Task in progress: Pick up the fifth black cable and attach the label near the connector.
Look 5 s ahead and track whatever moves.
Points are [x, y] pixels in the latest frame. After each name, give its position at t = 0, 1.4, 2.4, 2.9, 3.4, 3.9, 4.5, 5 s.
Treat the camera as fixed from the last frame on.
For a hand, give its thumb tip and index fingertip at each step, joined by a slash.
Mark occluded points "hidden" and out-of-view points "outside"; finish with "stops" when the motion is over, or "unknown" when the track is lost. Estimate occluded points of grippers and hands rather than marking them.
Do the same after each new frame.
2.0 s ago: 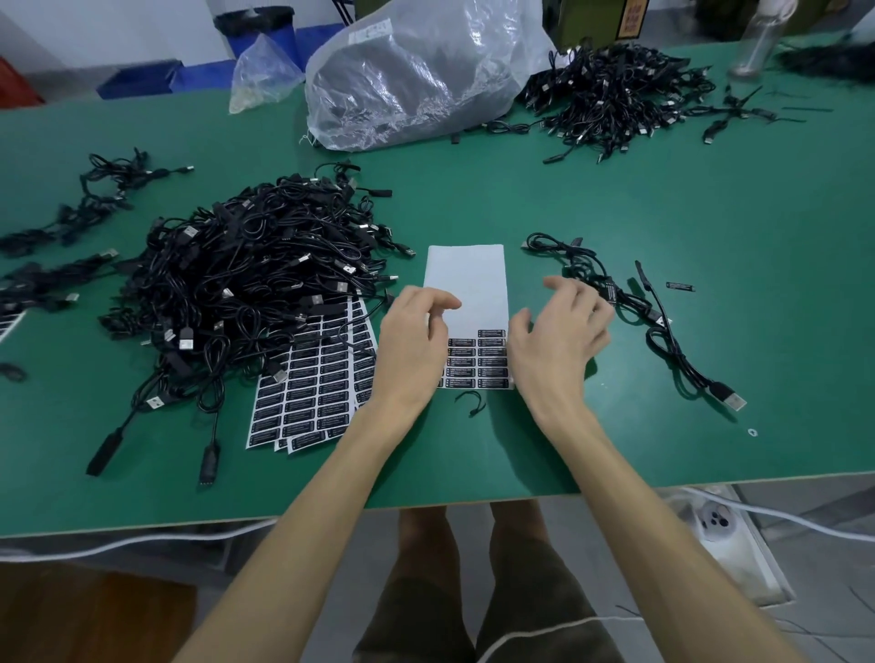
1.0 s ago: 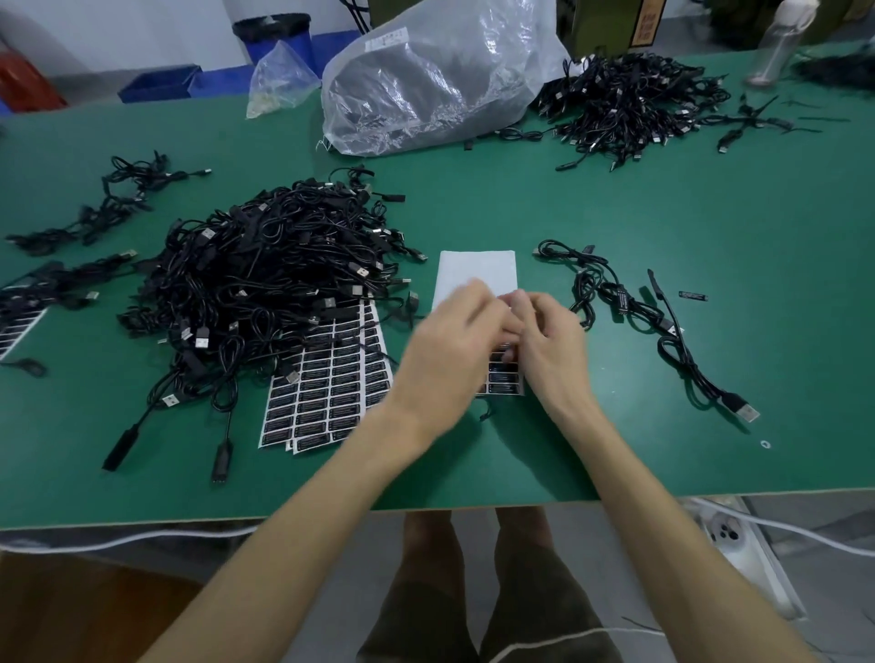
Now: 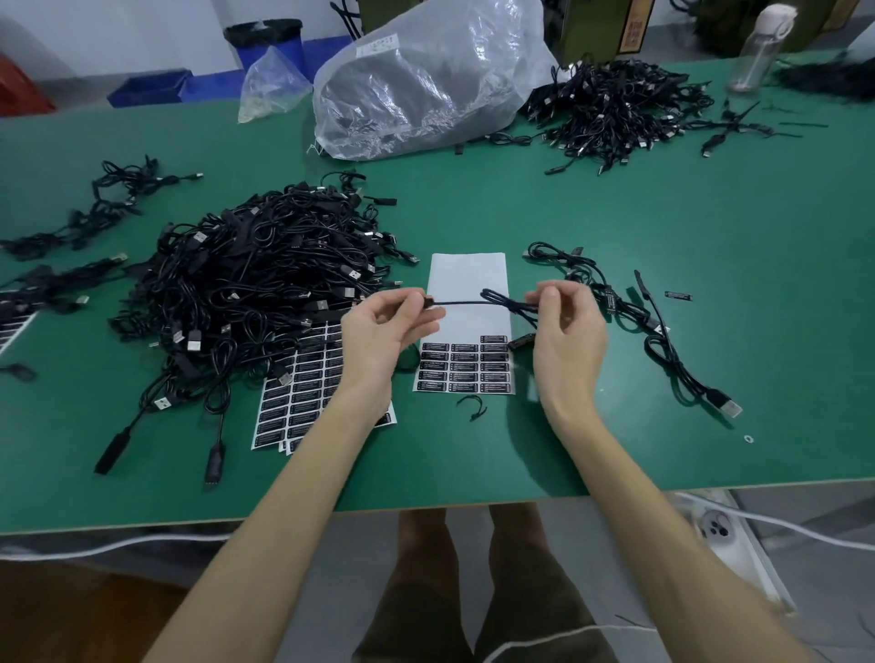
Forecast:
bundled black USB cable: [503, 302] [600, 344] [601, 347] [600, 347] [599, 348] [585, 350] [587, 350] [594, 351]
small black label sticker: [494, 339] [487, 335] [491, 345] [486, 337] [482, 324] [479, 310] [477, 314] [483, 316]
partly used white sheet of black labels: [466, 324] [475, 314] [472, 317] [473, 316] [466, 311] [467, 343] stops
left hand: [416, 300]/[420, 299] [495, 340]/[488, 326] [503, 344]/[494, 337] [495, 337]/[487, 331] [493, 335]/[486, 338] [463, 307]/[472, 304] [459, 307]/[472, 308] [469, 325]/[473, 306]
right hand: [551, 293]/[536, 292] [521, 300]/[514, 299] [519, 297]/[513, 301] [518, 299]/[513, 303] [515, 301]/[510, 305] [484, 324]/[480, 318] [487, 312]/[481, 306] [496, 308]/[493, 309]

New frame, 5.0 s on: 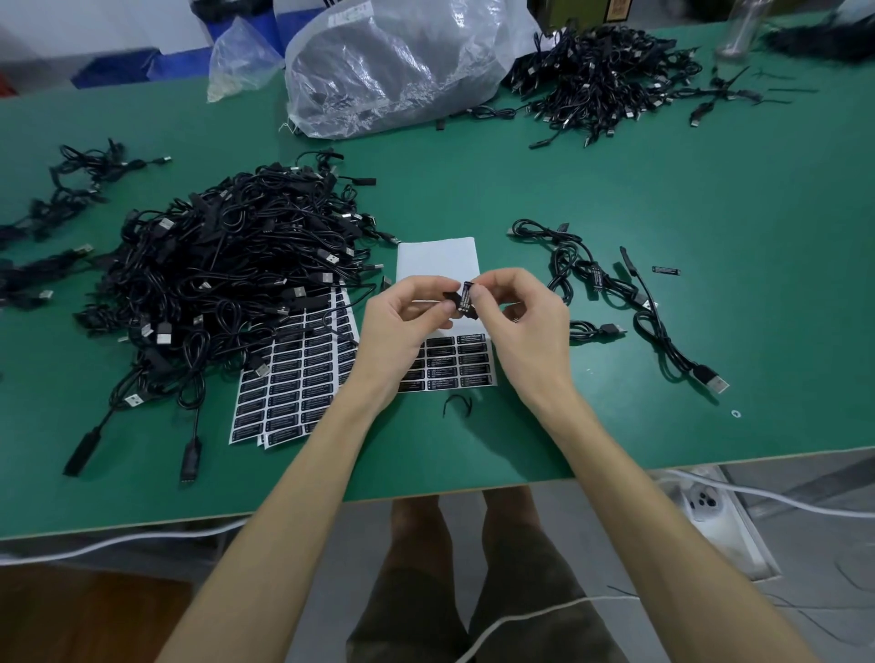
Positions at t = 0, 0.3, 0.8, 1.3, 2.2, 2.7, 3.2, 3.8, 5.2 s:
left hand: [452, 308]/[455, 289] [458, 313]/[460, 290] [456, 308]/[460, 293] [452, 303]/[458, 290] [455, 303]/[459, 289] [461, 310]/[461, 292] [460, 313]/[460, 295] [462, 312]/[465, 294] [438, 296]/[448, 293]
right hand: [478, 289]/[475, 291] [480, 293]/[477, 288] [489, 293]/[481, 289] [485, 294]/[475, 280] [480, 297]/[478, 283] [480, 300]/[479, 283] [476, 300]/[476, 284] [474, 306]/[473, 287] [507, 303]/[494, 288]

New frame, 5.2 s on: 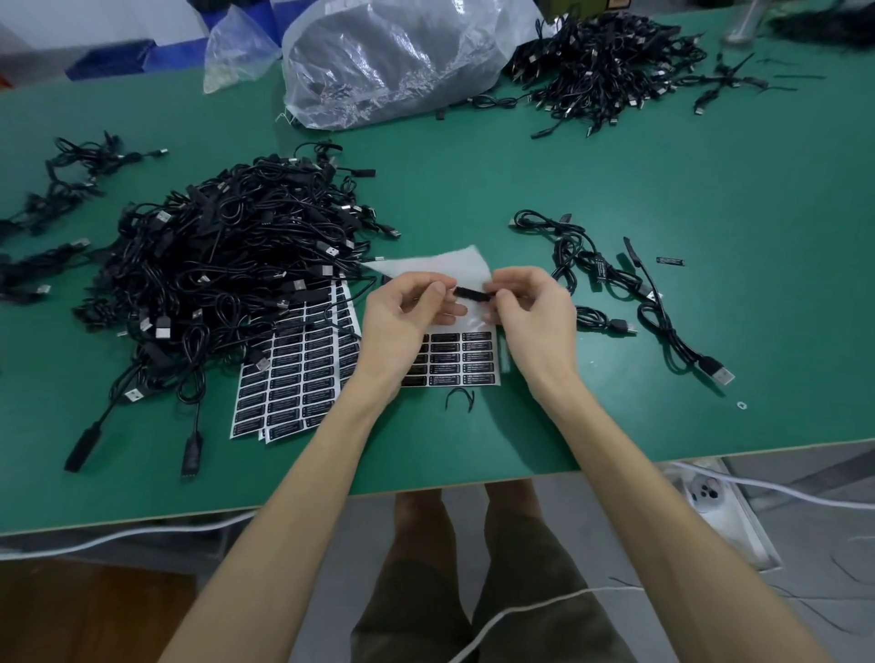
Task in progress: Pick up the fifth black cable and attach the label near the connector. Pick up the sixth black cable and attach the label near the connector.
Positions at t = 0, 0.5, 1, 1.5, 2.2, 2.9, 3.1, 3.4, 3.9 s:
bundled black USB cable: [588, 320] [611, 307] stops
bundled black USB cable: hidden hidden hidden hidden [464, 262] [458, 285] [458, 277] [468, 261] [481, 277]
partly used white sheet of black labels: [458, 317] [443, 276] [458, 316] stops
left hand: [440, 288]/[450, 284] [475, 320]/[481, 312] [407, 268]/[435, 258] [322, 234]/[309, 219] [451, 256]/[454, 255] [412, 291]/[421, 279] [393, 286]/[400, 272] [383, 264]/[389, 261] [398, 281]/[407, 280]
right hand: [510, 295]/[497, 279] [528, 267]/[522, 257] [525, 269]/[518, 260] [506, 273]/[491, 280] [490, 264]/[458, 286] [462, 292]/[459, 282] [482, 291]/[470, 279] [497, 282]/[486, 271] [519, 259]/[513, 242]

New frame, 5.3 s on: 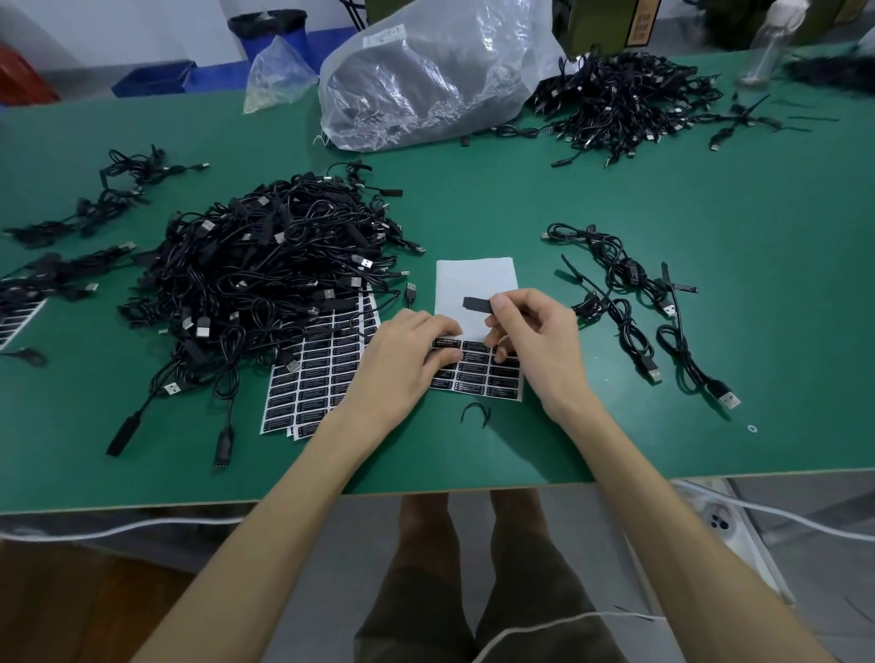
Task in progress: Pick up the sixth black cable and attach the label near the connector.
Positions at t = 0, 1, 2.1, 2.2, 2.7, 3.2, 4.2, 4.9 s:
small black label sticker: [447, 342] [462, 300] [472, 320] [473, 318] [519, 296] [493, 297] [476, 310] [468, 321]
left hand: [459, 352]/[452, 333] [448, 309]/[449, 303] [454, 333]/[463, 317] [454, 334]/[463, 314] [456, 336]/[466, 319] [452, 328]/[459, 314] [448, 322]/[455, 309] [455, 318]/[464, 319]
right hand: [498, 301]/[491, 310] [490, 312]/[481, 317] [489, 313]/[482, 319] [491, 312]/[484, 318] [519, 298]/[529, 297] [509, 321]/[493, 296] [487, 321]/[481, 305] [478, 320]/[472, 307]

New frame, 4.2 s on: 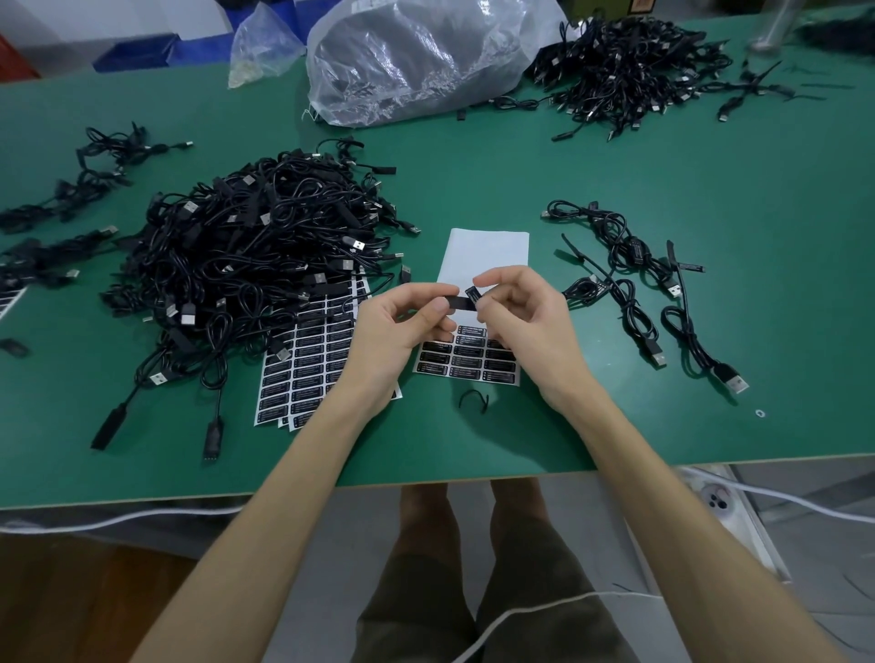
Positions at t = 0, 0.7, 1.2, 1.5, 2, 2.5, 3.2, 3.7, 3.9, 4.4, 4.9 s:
small black label sticker: [473, 294] [464, 305] [458, 306] [466, 295] [481, 286] [464, 303] [465, 302] [462, 305] stops
left hand: [443, 306]/[451, 293] [451, 302]/[460, 304] [453, 311]/[452, 306] [463, 323]/[460, 294] [457, 312]/[459, 293] [455, 311]/[457, 291] [458, 313]/[451, 296] [463, 317]/[453, 294] [462, 318]/[453, 295] [467, 317]/[459, 294] [445, 304]/[448, 300]
right hand: [484, 305]/[478, 288] [476, 304]/[468, 290] [465, 308]/[472, 313] [476, 299]/[478, 304] [494, 284]/[490, 298] [476, 296]/[478, 304] [478, 293]/[478, 304] [474, 297]/[476, 307] [473, 299]/[473, 307] [468, 301]/[473, 309] [474, 296]/[479, 293]

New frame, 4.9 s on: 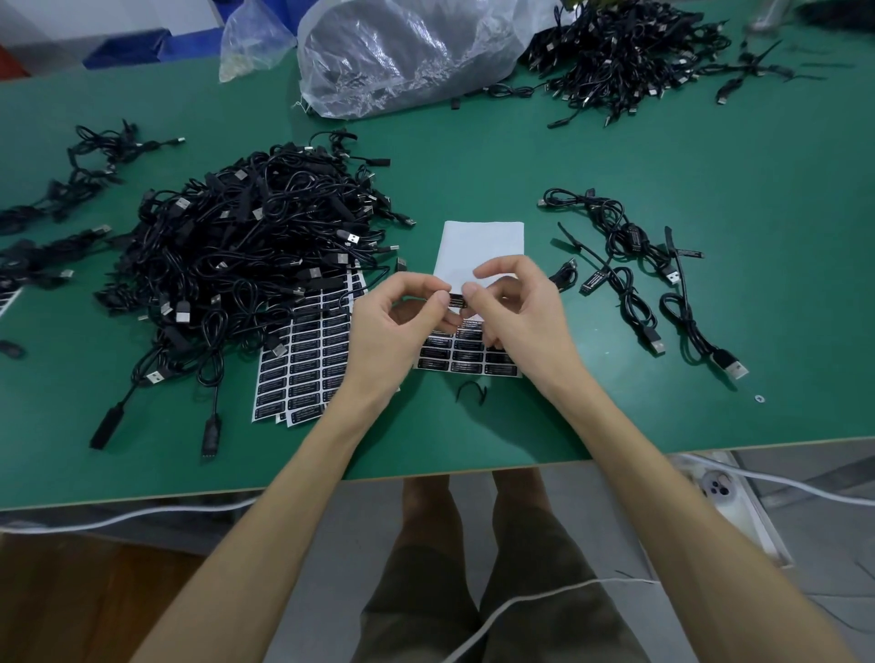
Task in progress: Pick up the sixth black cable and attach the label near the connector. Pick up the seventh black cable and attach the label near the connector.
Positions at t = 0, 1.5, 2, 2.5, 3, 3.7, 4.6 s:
bundled black USB cable: [563, 278] [620, 241] [640, 247] stops
bundled black USB cable: hidden hidden hidden hidden hidden [479, 253] [549, 269]
left hand: [441, 296]/[444, 291] [466, 329]/[471, 305] [467, 326]/[472, 306] [412, 237]/[425, 227] [283, 194]/[275, 187] [468, 271]/[461, 263] [442, 268]/[440, 253]
right hand: [470, 287]/[475, 284] [572, 261]/[586, 289] [536, 252]/[528, 259] [500, 249]/[496, 252] [484, 260]/[470, 270] [504, 236]/[487, 241] [464, 260]/[463, 263]

